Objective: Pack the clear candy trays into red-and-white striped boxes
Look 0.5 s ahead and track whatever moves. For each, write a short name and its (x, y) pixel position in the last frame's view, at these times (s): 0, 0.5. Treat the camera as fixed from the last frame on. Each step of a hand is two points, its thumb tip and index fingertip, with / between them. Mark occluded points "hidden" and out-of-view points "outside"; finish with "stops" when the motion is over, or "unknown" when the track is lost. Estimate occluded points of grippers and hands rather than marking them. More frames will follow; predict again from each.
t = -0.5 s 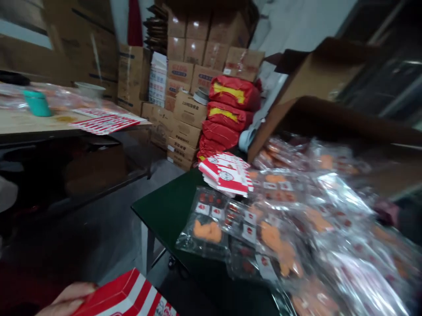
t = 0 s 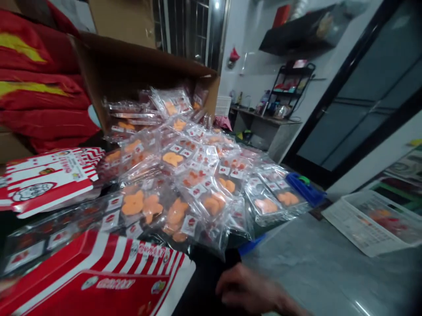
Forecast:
right hand: (223, 304)/(215, 303) outside

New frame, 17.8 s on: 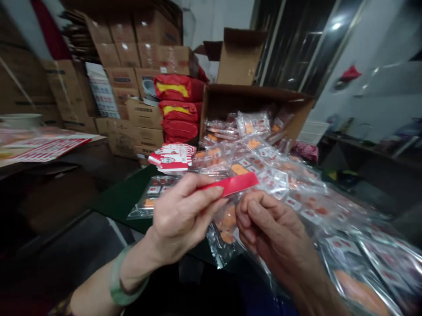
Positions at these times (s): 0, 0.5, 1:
red-and-white striped box: (224, 187) (192, 193) hidden
left hand: (221, 197)/(223, 191) (187, 204)/(187, 209) unknown
right hand: (244, 200)/(243, 219) (186, 194)/(203, 213) (173, 194)/(184, 203)

